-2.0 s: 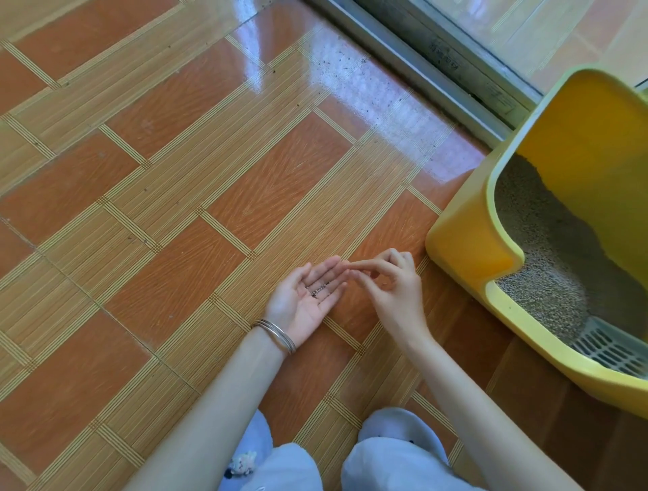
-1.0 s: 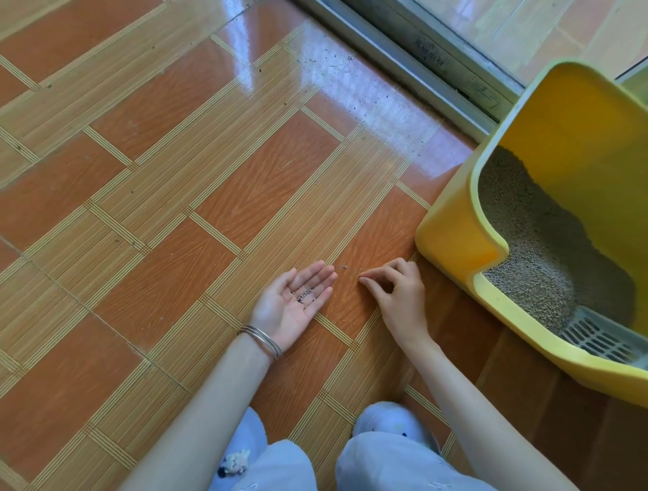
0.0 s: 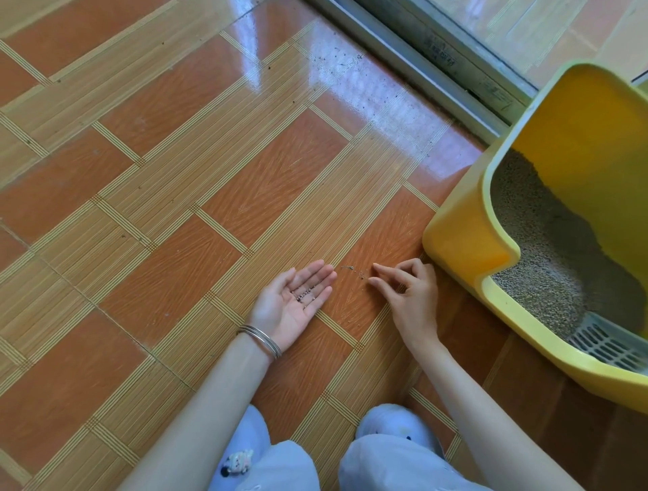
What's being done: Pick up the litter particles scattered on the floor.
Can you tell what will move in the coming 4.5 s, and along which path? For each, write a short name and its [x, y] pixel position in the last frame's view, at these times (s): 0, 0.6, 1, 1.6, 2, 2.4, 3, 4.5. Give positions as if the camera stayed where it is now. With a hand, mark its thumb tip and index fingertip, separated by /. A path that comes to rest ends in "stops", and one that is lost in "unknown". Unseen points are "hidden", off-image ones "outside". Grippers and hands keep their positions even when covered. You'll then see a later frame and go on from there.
gray cat litter particles: [306, 294] [306, 295] [311, 295] [300, 289] [300, 290] [311, 290] [293, 285] [279, 277]
left hand: [301, 270]/[328, 266] [304, 270]/[330, 266] [308, 269]/[335, 266] [296, 266]/[324, 261] [297, 265]/[323, 261] [306, 265]/[333, 263] [290, 261]/[317, 256] [274, 252]/[302, 246]
right hand: [371, 278]/[375, 264] [361, 275]/[366, 274] [337, 277]/[339, 279] [351, 267]/[353, 261] [353, 265]/[359, 267] [334, 268]/[334, 271] [376, 276]/[376, 272] [346, 270]/[349, 268]

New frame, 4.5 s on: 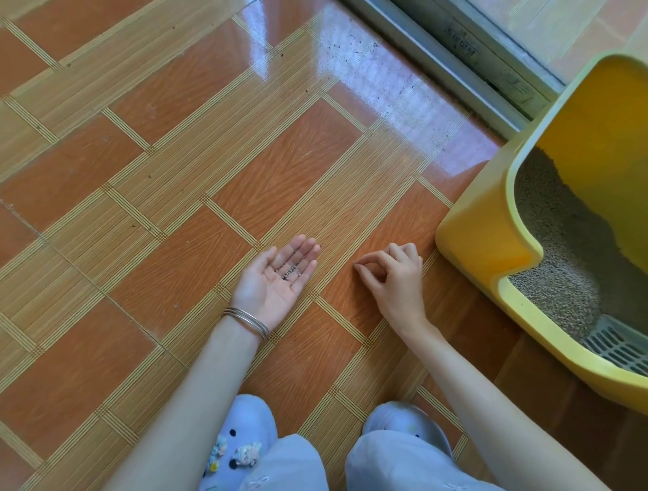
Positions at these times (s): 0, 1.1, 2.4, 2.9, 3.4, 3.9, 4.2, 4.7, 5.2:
gray cat litter particles: [290, 271] [294, 277] [296, 281] [277, 277] [310, 288] [293, 283] [295, 282] [299, 281] [318, 286]
left hand: [285, 246]/[313, 240] [290, 251]/[318, 246] [291, 256]/[319, 251] [272, 251]/[298, 245] [306, 262]/[334, 259] [289, 259]/[316, 255] [290, 257]/[317, 253] [294, 257]/[321, 252] [313, 261]/[342, 258]
right hand: [356, 265]/[360, 263] [351, 263]/[355, 258] [364, 266]/[365, 261] [351, 269]/[356, 266] [349, 263]/[348, 266] [353, 264]/[355, 259] [345, 266]/[351, 261] [353, 262]/[360, 265] [343, 271]/[352, 269]

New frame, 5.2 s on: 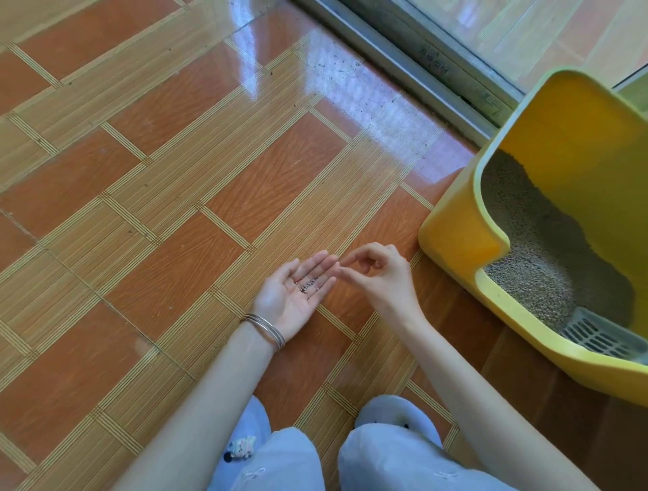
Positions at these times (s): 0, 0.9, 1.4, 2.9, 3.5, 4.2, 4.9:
gray cat litter particles: [308, 284] [282, 281] [276, 281] [305, 273] [279, 221] hidden hidden
left hand: [303, 261]/[331, 258] [278, 257]/[305, 251] [271, 258]/[297, 252] [298, 249]/[324, 245] [273, 194]/[306, 191] unknown
right hand: [331, 267]/[340, 266] [349, 276]/[346, 261] [337, 267]/[343, 260] [321, 254]/[329, 251] [336, 209]/[339, 189] unknown

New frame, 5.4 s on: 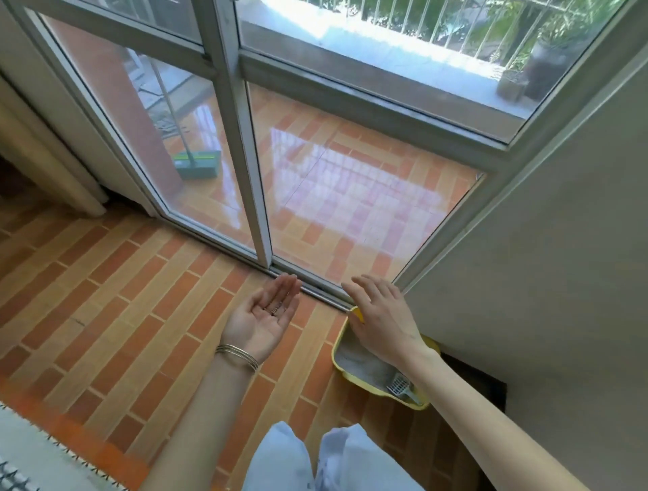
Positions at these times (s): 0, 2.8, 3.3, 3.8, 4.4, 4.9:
gray cat litter particles: [271, 313] outside hidden hidden hidden hidden
right hand: [351, 316]/[348, 287] outside unknown

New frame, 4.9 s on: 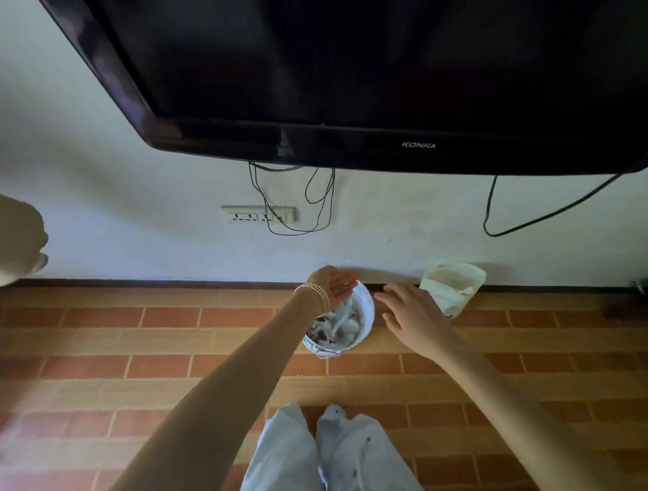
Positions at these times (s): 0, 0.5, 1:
left hand: [335, 274]/[353, 277] [352, 265]/[357, 275] [355, 264]/[354, 276]
right hand: [383, 309]/[374, 291] [394, 300]/[385, 284] [402, 299]/[394, 284]

